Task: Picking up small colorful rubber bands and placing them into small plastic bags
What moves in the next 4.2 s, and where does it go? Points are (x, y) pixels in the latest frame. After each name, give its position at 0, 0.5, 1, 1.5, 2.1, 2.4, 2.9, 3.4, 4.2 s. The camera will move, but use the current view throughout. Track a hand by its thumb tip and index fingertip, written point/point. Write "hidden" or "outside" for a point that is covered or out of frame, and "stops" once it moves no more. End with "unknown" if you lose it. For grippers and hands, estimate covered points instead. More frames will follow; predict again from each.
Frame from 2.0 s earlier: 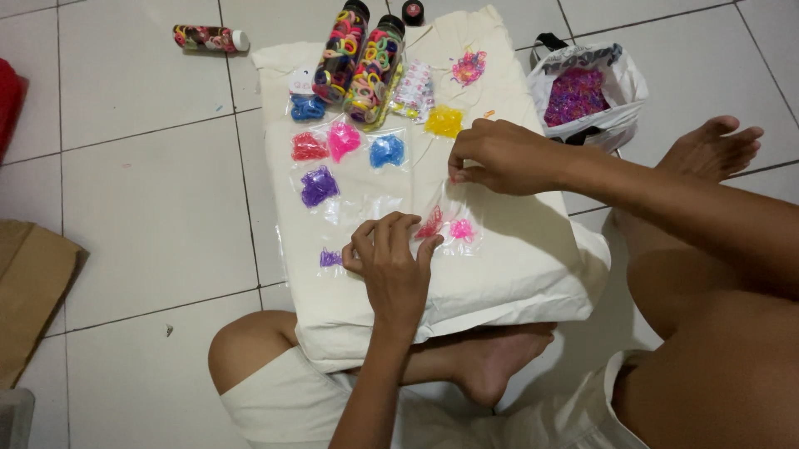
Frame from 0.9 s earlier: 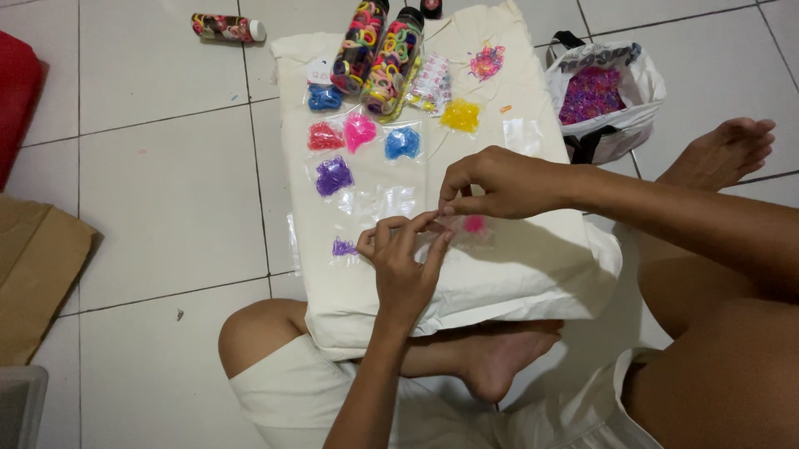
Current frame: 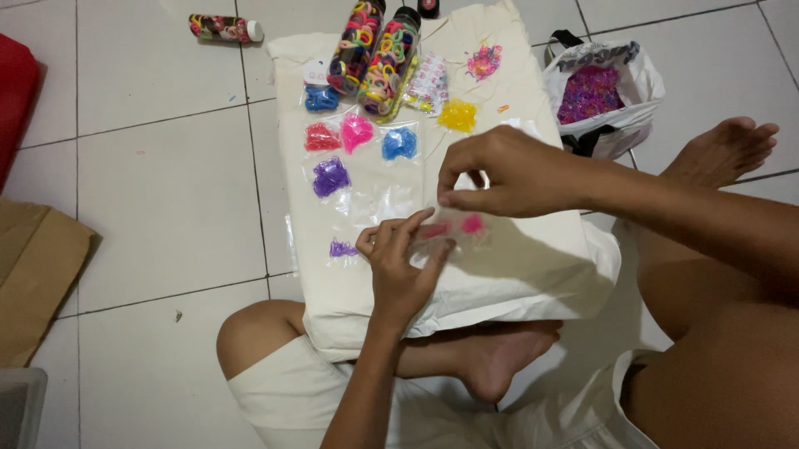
small orange rubber band: (503, 109) (503, 109) hidden hidden (498, 104) (448, 172) hidden hidden hidden
right hand: (475, 159)/(476, 159) (508, 115)/(508, 106) (505, 105)/(501, 101) (507, 107)/(502, 105) (508, 106)/(505, 100) (467, 168)/(464, 163) (458, 191)/(458, 192) (452, 199)/(457, 205) (513, 119)/(503, 119)

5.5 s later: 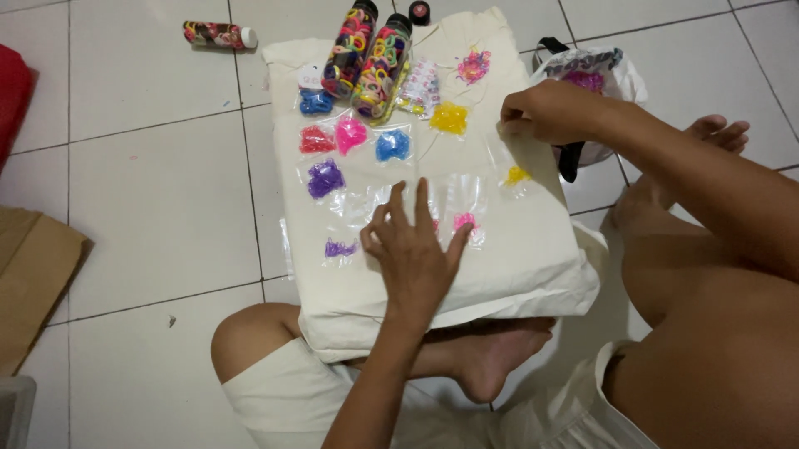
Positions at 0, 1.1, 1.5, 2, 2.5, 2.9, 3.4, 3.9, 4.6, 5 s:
small plastic bag of yellow rubber bands: (516, 170) (516, 163) (497, 209) (498, 215) (510, 200) stops
left hand: (472, 224)/(423, 183) (511, 178)/(497, 157) (479, 220)/(468, 206) (482, 225)/(469, 211) (497, 226)/(476, 202) (490, 243)/(479, 218) (490, 245)/(475, 214) stops
right hand: (512, 124)/(508, 122) (530, 117)/(526, 114) (537, 156)/(539, 157) (532, 186)/(523, 182) (526, 172)/(527, 171) (532, 125)/(524, 102) (473, 76)/(451, 62) (454, 67)/(460, 65) (460, 55)/(460, 53) (463, 47)/(466, 50)

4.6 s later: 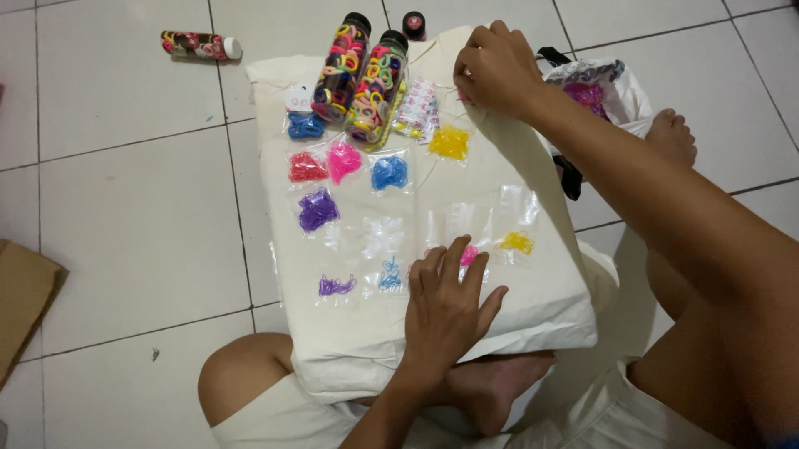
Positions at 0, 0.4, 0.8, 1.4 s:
right hand: (462, 74)/(462, 71) (465, 65)/(467, 68) (464, 78)/(475, 76) (482, 86)/(484, 74)

